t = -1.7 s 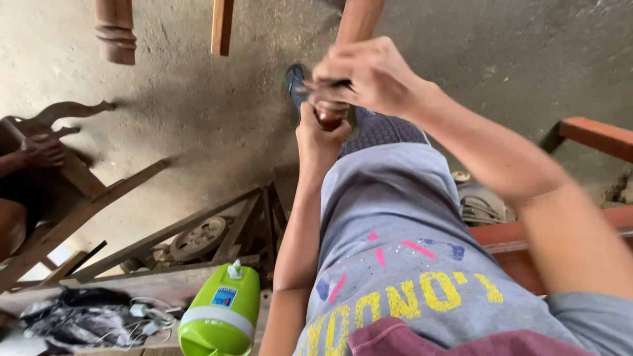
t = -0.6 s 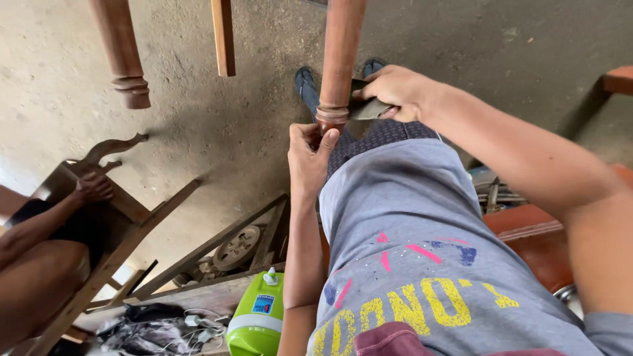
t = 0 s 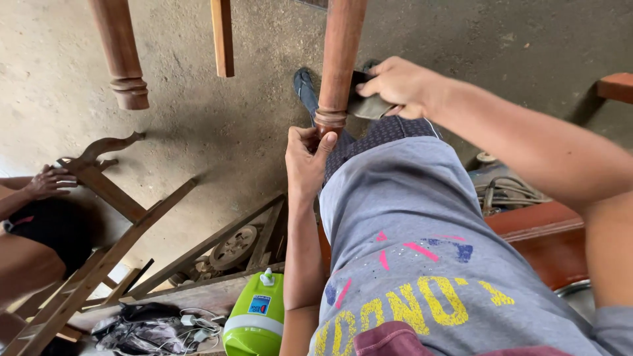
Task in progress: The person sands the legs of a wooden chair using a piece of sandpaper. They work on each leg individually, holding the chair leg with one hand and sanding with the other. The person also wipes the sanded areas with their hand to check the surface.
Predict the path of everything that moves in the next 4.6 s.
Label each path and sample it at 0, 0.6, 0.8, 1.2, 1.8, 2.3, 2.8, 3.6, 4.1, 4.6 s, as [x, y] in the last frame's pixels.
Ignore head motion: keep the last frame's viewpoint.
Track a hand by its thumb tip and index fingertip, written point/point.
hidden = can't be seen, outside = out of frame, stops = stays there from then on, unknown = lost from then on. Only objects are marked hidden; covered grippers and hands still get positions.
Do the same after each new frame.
folded dark sandpaper: [366, 100] [362, 106] [360, 108] [362, 108] [365, 109] [370, 127] [356, 136] [343, 137] [355, 124] [365, 113]
light brown wooden chair with turned legs: [341, 44] [344, 35] [342, 41] [343, 44] [351, 41] [342, 48] [337, 71] [336, 64] [333, 62] [336, 77]
right hand: [356, 93]/[354, 95] [350, 97]/[345, 99] [343, 94]/[339, 97] [325, 104]/[334, 110] [343, 98]/[329, 88] [369, 120]/[363, 121] [348, 129]/[346, 129] [340, 130]/[339, 133] [329, 130]/[330, 133] [360, 106]/[354, 103]

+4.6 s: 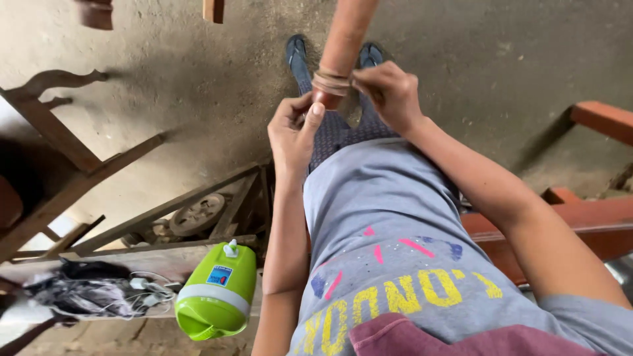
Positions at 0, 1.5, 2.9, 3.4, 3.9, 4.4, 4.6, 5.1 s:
folded dark sandpaper: [366, 87] [321, 118] [269, 106] [276, 84] [275, 106] [289, 124] [287, 112] [312, 134]
light brown wooden chair with turned legs: [348, 35] [345, 8] [321, 19] stops
left hand: [321, 102]/[313, 97] [318, 99]/[322, 88] [249, 109]/[288, 88] [272, 119]/[273, 122] [263, 118]/[268, 102] [295, 134]/[284, 121] [258, 121]/[264, 127] [278, 134]/[274, 108]
right hand: [362, 78]/[357, 74] [293, 97]/[299, 92] [237, 91]/[236, 77] [274, 66]/[283, 47] [299, 146]/[278, 105] [300, 144]/[288, 115] [317, 99]/[306, 94] [335, 134]/[339, 117]

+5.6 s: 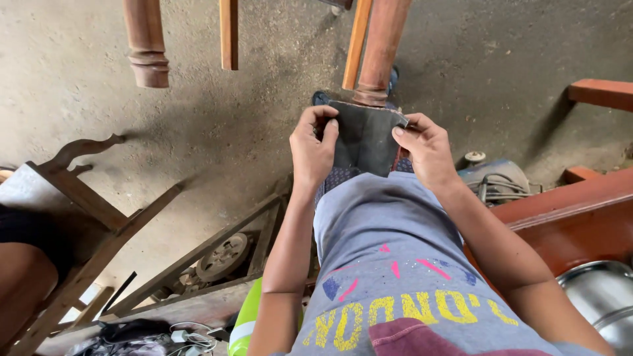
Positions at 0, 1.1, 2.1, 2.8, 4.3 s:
folded dark sandpaper: [366, 136] [380, 157] [342, 155] [350, 151] [376, 148]
light brown wooden chair with turned legs: [382, 44] [382, 44] outside outside outside
left hand: [333, 122]/[331, 109] [366, 142]/[363, 141] [356, 107]/[343, 114] [360, 109]/[356, 109] [398, 117]/[396, 119]
right hand: [395, 132]/[396, 123] [390, 139]/[389, 133] [402, 75]/[381, 44] outside outside

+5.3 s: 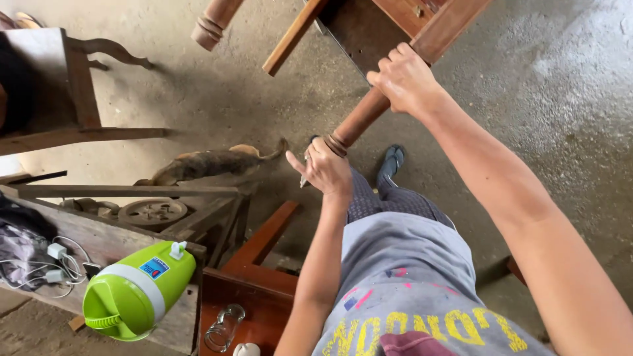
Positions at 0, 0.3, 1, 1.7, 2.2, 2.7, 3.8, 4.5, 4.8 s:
folded dark sandpaper: [305, 178] [317, 178] [326, 185] [322, 182] [319, 179] hidden [328, 179] [321, 185] [317, 188]
light brown wooden chair with turned legs: [420, 30] [424, 34] [422, 48] [427, 50] [433, 42] [429, 54] [435, 46] [442, 45] [441, 54]
left hand: [325, 151]/[326, 149] [343, 167]/[336, 165] [352, 164]/[330, 149] [339, 154]/[330, 149] [340, 173]/[343, 174] [349, 164]/[334, 161] [330, 161]/[341, 168] [350, 163]/[338, 165] [342, 156]/[338, 156]
right hand: [396, 96]/[384, 83] [396, 96]/[388, 84] [392, 97]/[386, 85] [391, 102]/[386, 85] [395, 104]/[388, 81] [391, 102]/[385, 89] [397, 96]/[389, 86] [403, 97]/[395, 92] [402, 100]/[394, 91]

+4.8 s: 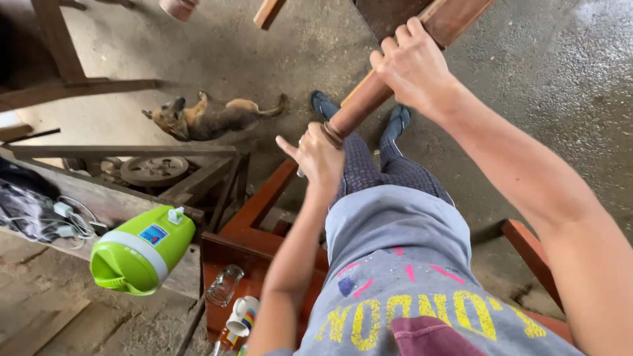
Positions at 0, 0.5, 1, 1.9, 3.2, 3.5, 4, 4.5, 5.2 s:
folded dark sandpaper: [302, 170] [310, 156] [310, 160] hidden [317, 158] [324, 165] [319, 165] [313, 164] [277, 143]
light brown wooden chair with turned legs: [450, 18] outside [451, 0] [461, 36] outside [463, 21] [450, 37] [465, 29] [458, 7]
left hand: [329, 136]/[325, 135] [318, 136]/[341, 150] [338, 151]/[343, 110] [341, 158]/[338, 112] [347, 164]/[352, 146] [351, 157]/[349, 116] [335, 147]/[325, 101] [332, 154]/[369, 143] [304, 147]/[267, 101]
right hand: [399, 74]/[390, 62] [409, 86]/[393, 56] [410, 75]/[396, 55] [412, 89]/[402, 85] [418, 93]/[400, 80] [420, 102]/[405, 80] [413, 92]/[399, 77] [417, 100]/[403, 81] [411, 93]/[400, 79]

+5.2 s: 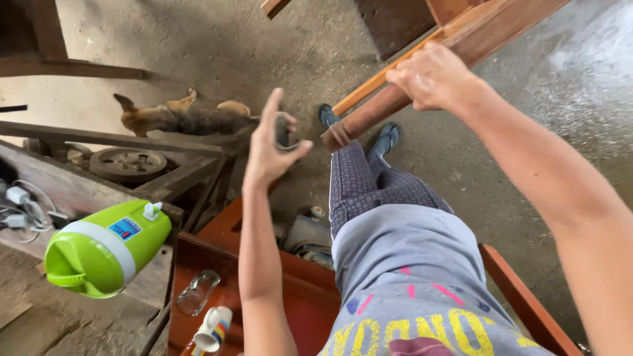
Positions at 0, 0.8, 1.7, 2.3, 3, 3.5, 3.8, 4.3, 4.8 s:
folded dark sandpaper: [284, 133] [335, 143] [303, 163] [252, 210] [198, 124] [170, 97] [135, 148] [159, 183] hidden
light brown wooden chair with turned legs: [470, 25] outside outside outside outside outside outside outside outside
left hand: [311, 141]/[279, 89] [345, 148]/[339, 123] [344, 148]/[337, 125] [309, 184]/[295, 161] [214, 135]/[209, 108] [200, 99]/[171, 70] [203, 95]/[176, 64] [206, 122]/[185, 104] [240, 158]/[218, 149]
right hand: [417, 102]/[408, 88] [512, 65]/[533, 53] outside [516, 7]/[528, 6] outside outside outside outside outside

